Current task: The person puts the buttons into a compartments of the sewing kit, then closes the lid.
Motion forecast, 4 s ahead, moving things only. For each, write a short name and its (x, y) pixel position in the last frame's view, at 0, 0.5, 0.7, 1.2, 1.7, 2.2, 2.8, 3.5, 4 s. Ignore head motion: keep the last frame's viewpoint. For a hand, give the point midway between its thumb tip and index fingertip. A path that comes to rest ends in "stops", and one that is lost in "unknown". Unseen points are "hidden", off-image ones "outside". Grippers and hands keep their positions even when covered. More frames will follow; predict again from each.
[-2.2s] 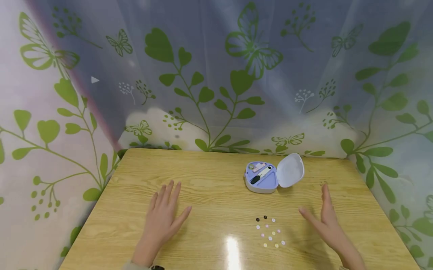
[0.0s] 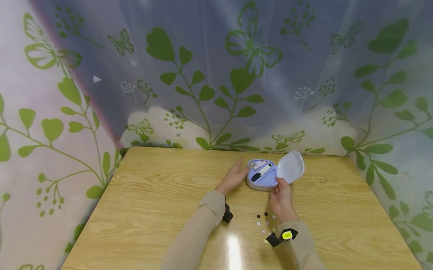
lavender sewing kit with hinged lid: (262, 174) (262, 174) (260, 174) (254, 176) (246, 180) (241, 185) (237, 193) (232, 208) (231, 220)
left hand: (244, 160) (248, 163) (246, 165) (240, 171) (233, 178) (230, 189) (226, 198) (218, 210) (220, 213)
right hand: (274, 175) (271, 173) (270, 175) (264, 175) (258, 175) (253, 181) (250, 187) (246, 198) (246, 207)

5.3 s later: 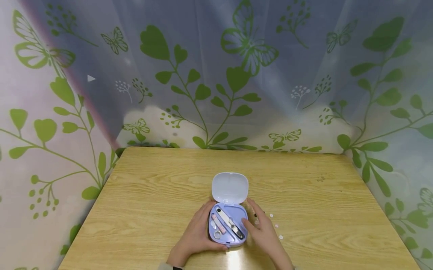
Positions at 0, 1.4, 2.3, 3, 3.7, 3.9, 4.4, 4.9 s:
small black button: (255, 215) (255, 215) (256, 215) (256, 215) (255, 213) (253, 211) (242, 207) (229, 207)
right hand: (245, 204) (261, 205) (254, 211) (254, 212) (254, 211) (253, 209) (243, 205) (230, 205)

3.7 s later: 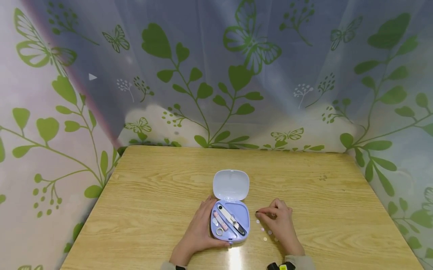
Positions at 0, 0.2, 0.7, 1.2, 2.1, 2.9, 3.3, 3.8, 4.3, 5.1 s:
small black button: (257, 212) (255, 210) (244, 206) (231, 206) stops
right hand: (256, 210) (255, 208) (245, 204) (231, 204) (238, 201) (263, 202) (263, 203) (262, 206) stops

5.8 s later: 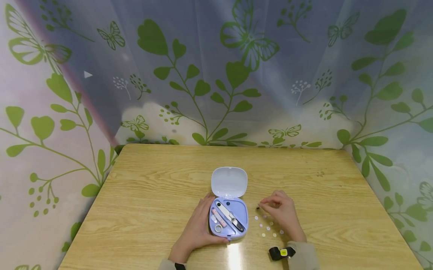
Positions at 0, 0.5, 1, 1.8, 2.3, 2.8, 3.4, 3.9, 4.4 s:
small black button: (258, 208) (250, 212) (249, 211) (249, 210) (249, 207) (240, 203) (234, 204) stops
right hand: (259, 200) (254, 203) (246, 208) (246, 208) (248, 205) (239, 201) (233, 201) (234, 200) (248, 193)

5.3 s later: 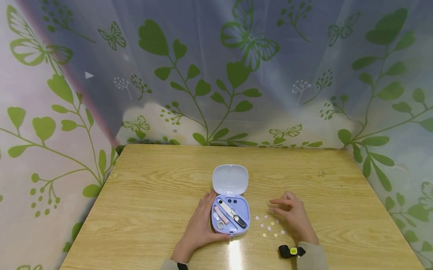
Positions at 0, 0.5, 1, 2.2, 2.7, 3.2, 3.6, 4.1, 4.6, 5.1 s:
small white button: (271, 211) (272, 210) (271, 210) (268, 204) (261, 197) (249, 197) (241, 200) (238, 202) stops
right hand: (267, 202) (268, 207) (268, 207) (267, 201) (260, 196) (248, 195) (240, 198) stops

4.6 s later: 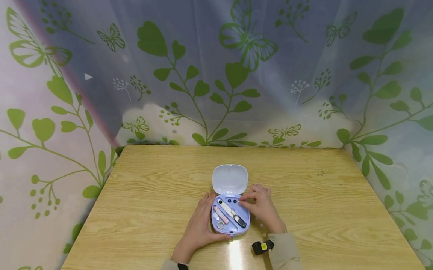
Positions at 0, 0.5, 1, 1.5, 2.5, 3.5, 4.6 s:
small white button: (257, 218) (257, 218) (257, 218) (257, 218) (257, 218) (256, 217) (252, 207)
right hand: (238, 199) (238, 199) (243, 195) (254, 198) (255, 213) (254, 213) (250, 204)

